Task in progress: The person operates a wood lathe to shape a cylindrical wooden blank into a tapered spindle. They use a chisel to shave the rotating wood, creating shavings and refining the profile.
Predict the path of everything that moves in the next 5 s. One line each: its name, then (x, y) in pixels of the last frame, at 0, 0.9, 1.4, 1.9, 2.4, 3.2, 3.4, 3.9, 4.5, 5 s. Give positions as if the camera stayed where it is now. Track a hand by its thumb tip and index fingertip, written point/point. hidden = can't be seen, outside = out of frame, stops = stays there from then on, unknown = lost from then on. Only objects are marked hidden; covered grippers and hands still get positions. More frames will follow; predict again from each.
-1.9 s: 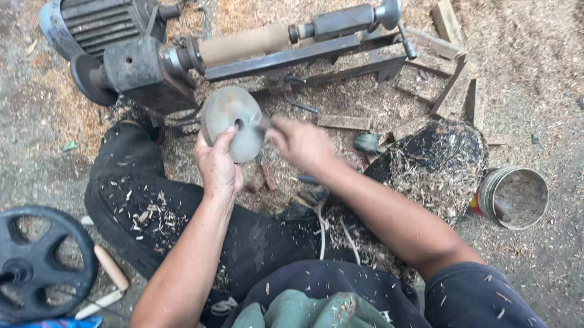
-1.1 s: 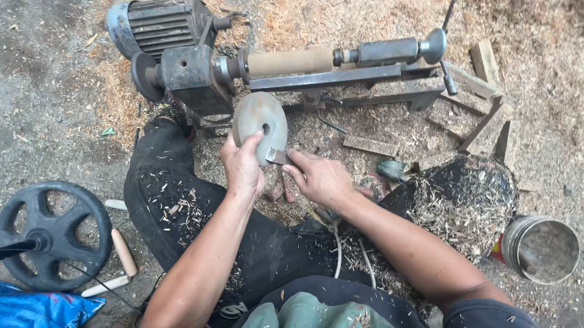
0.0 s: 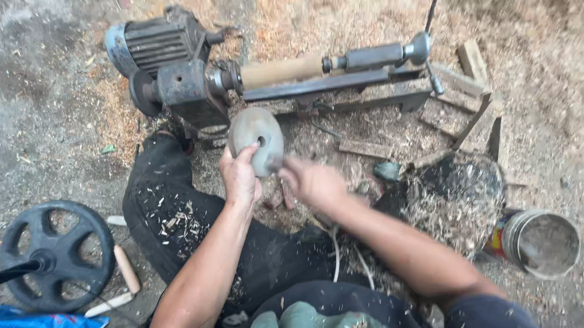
round gray sharpening stone: (256, 141) (257, 145) (264, 174) (271, 177) (238, 166) stops
flat chisel with reddish handle: (319, 185) (320, 185) (326, 156) (324, 158) (320, 137) (312, 133) (307, 134) (294, 136) (278, 139) (268, 139)
left hand: (256, 143)/(250, 127) (258, 146)/(253, 129) (266, 161)/(262, 161) (283, 150)/(273, 143) (308, 94)/(323, 103) (303, 92)/(315, 103) (299, 93)/(311, 105) (286, 95)/(298, 108) (270, 96)/(283, 109) (262, 97)/(273, 110)
right hand: (283, 158)/(289, 150) (282, 166)/(287, 156) (336, 113)/(310, 139) (315, 121)/(311, 128) (320, 107)/(317, 119) (310, 105)/(304, 115) (304, 106)/(298, 116) (290, 105)/(285, 118) (275, 108)/(270, 118) (265, 109)/(261, 119)

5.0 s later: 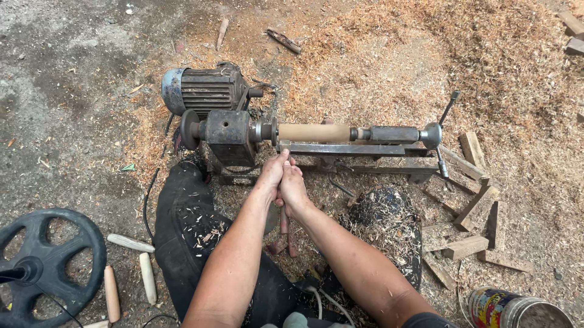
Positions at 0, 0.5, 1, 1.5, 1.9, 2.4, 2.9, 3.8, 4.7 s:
flat chisel with reddish handle: (285, 188) (283, 186) (284, 185) (291, 186) (301, 188) (322, 186) (335, 187) (337, 188) (341, 187)
left hand: (285, 149)/(293, 162) (283, 147)/(291, 158) (285, 147)/(293, 160) (289, 149)/(298, 161) (296, 149)/(304, 160) (317, 149)/(327, 160) (325, 151)/(335, 161) (330, 149)/(340, 161) (334, 149)/(344, 161)
right hand: (288, 161)/(282, 169) (285, 159)/(278, 166) (286, 160)/(279, 168) (294, 159)/(287, 169) (301, 162)/(295, 171) (322, 161)/(316, 171) (333, 161)/(328, 172) (336, 160)/(330, 170) (342, 159)/(333, 170)

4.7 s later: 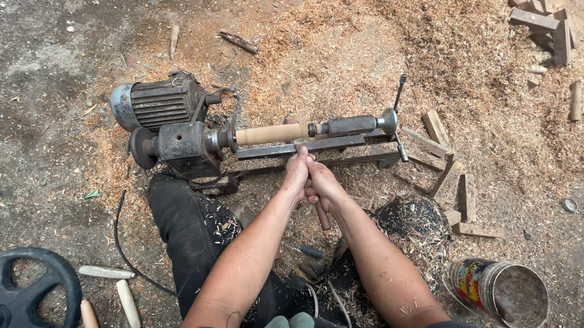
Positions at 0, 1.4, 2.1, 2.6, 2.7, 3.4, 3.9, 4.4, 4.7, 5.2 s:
flat chisel with reddish handle: (313, 185) (314, 184) (304, 185) (309, 183) (312, 185) (320, 184) (322, 182) (315, 182) (304, 184) (286, 188)
left hand: (301, 149)/(313, 159) (300, 147)/(312, 159) (291, 146)/(303, 158) (298, 142)/(307, 154) (300, 148)/(313, 160) (308, 149)/(320, 162) (305, 147)/(319, 160) (302, 149)/(312, 162) (293, 148)/(305, 161) (279, 150)/(288, 162)
right hand: (309, 158)/(302, 169) (308, 157)/(302, 169) (299, 159)/(293, 172) (306, 158)/(300, 171) (307, 156)/(300, 170) (314, 158)/(311, 172) (315, 159)/(312, 169) (309, 157)/(305, 174) (299, 159)/(291, 174) (283, 161)/(274, 175)

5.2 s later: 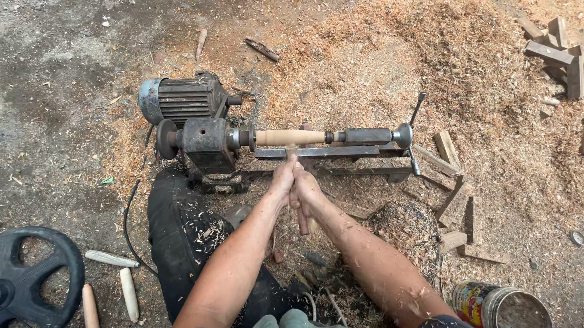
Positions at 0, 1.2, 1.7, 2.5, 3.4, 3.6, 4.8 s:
flat chisel with reddish handle: (297, 190) (302, 189) (311, 189) (325, 187) (336, 185) (334, 186) (301, 189)
left hand: (293, 152)/(301, 164) (296, 155)/(306, 171) (307, 153)/(317, 163) (316, 152)/(328, 164) (320, 150)/(331, 166) (320, 151)/(331, 163) (295, 151)/(303, 169)
right hand: (297, 163)/(287, 176) (304, 164)/(292, 176) (309, 163)/(299, 173) (323, 161)/(316, 176) (329, 157)/(327, 175) (329, 158)/(324, 175) (302, 163)/(290, 177)

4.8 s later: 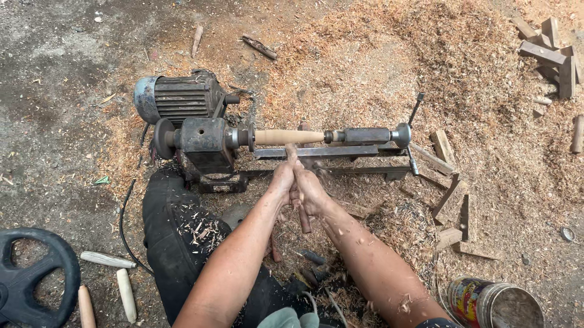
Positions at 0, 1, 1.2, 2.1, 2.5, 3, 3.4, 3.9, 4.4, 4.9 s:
flat chisel with reddish handle: (298, 188) (280, 188) (276, 188) (258, 187) (266, 190) (277, 188) (285, 189) (294, 188) (302, 187) (314, 185)
left hand: (291, 150)/(300, 168) (277, 154)/(286, 163) (273, 154)/(283, 160) (265, 154)/(270, 160) (270, 154)/(277, 168) (278, 155)/(284, 168) (285, 155)/(297, 165) (294, 152)/(290, 152) (296, 156)/(304, 166) (309, 149)/(320, 163)
right hand: (299, 162)/(287, 176) (281, 163)/(270, 177) (277, 163)/(267, 177) (267, 163)/(255, 176) (272, 163)/(257, 173) (283, 161)/(267, 175) (290, 162)/(275, 171) (299, 162)/(284, 167) (300, 166)/(293, 166) (319, 161)/(309, 174)

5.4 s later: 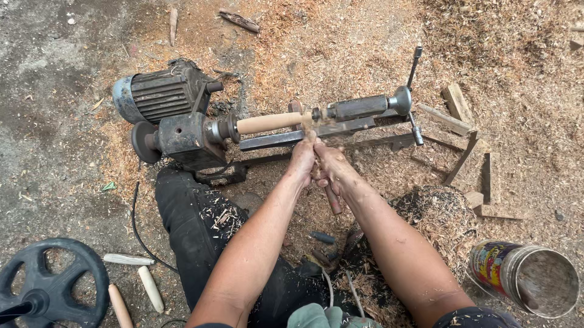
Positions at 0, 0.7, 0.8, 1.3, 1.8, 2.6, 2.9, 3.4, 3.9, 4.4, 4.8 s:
flat chisel with reddish handle: (321, 169) (336, 167) (337, 167) (330, 165) (322, 166) (304, 170) (297, 171) (286, 172) (277, 174) (270, 177) (263, 177)
left hand: (309, 132)/(322, 142) (317, 132)/(331, 142) (317, 131)/(330, 142) (314, 130)/(327, 136) (309, 133)/(323, 142) (293, 135)/(305, 149) (287, 134)/(297, 151) (277, 136)/(290, 147) (265, 138)/(278, 152) (269, 137)/(284, 147) (263, 139)/(275, 151)
right hand: (318, 142)/(310, 156) (324, 139)/(324, 156) (325, 140)/(323, 156) (319, 137)/(317, 153) (316, 140)/(309, 156) (299, 143)/(293, 159) (292, 145)/(284, 159) (279, 145)/(273, 162) (270, 146)/(263, 163) (263, 147)/(252, 165) (260, 145)/(250, 164)

